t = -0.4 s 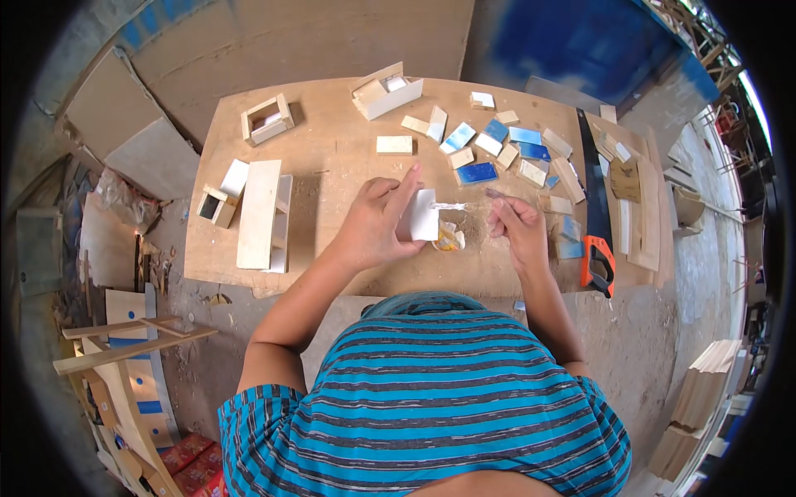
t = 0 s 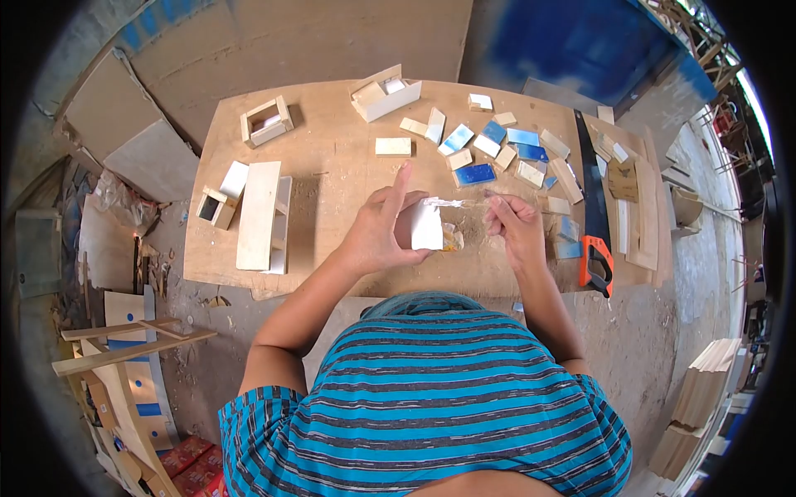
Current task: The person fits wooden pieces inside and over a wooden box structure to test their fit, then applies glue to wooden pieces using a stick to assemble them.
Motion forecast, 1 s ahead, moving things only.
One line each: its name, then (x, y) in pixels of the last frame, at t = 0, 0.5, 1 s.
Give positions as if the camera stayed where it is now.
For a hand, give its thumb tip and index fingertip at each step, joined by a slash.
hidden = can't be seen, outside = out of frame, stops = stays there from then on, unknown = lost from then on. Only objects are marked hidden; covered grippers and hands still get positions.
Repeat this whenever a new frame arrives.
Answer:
thin glue-tipped stick: (461, 204) (468, 202) (478, 197)
right hand: (494, 200)/(486, 201) (501, 201)/(494, 199) (513, 199)/(507, 199)

